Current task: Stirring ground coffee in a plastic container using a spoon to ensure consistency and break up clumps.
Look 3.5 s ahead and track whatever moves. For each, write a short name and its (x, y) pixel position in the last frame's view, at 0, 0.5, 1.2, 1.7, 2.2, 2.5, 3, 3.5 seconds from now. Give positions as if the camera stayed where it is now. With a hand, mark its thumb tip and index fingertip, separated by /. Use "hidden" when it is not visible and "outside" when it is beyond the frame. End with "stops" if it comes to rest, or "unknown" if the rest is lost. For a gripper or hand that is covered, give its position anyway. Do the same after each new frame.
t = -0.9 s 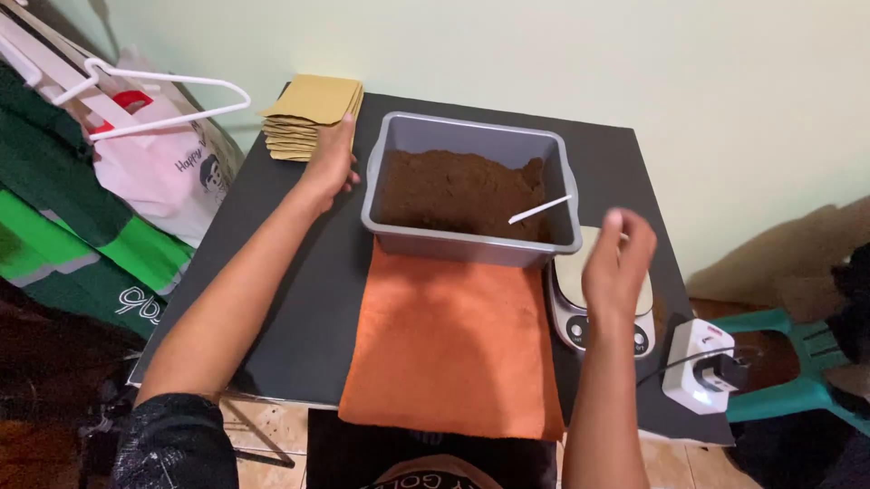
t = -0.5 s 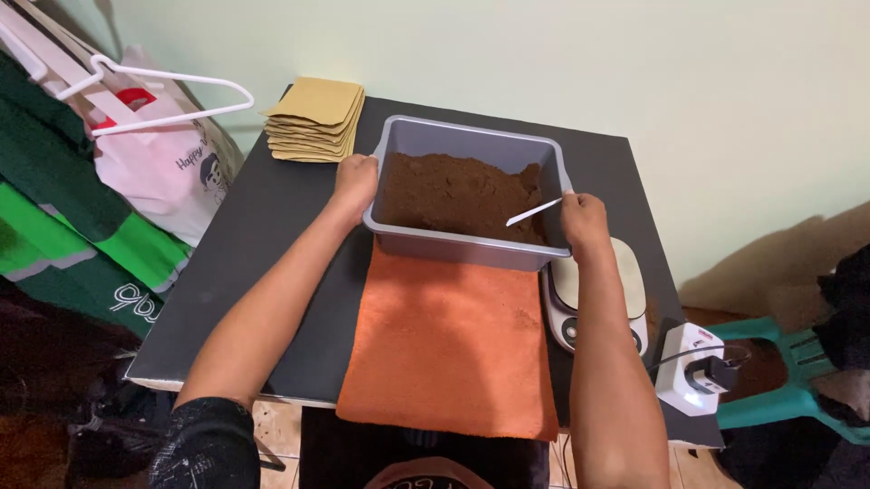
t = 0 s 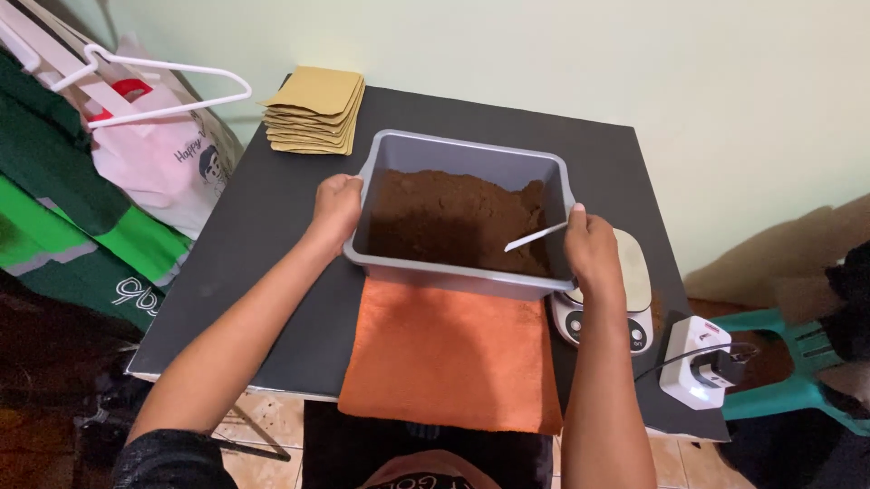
white plastic spoon: (534, 236) (534, 236) (534, 236) (543, 200) (528, 218) (513, 222) (521, 228) (525, 196)
left hand: (361, 178)/(366, 185) (367, 186)/(365, 198) (344, 166)/(346, 171) unknown
right hand: (577, 209)/(570, 226) (508, 477)/(509, 485) (718, 239)/(715, 223) (537, 248)/(548, 241) (537, 252)/(540, 241) (539, 251)/(541, 242) (543, 242)/(549, 246) (561, 206)/(562, 211)

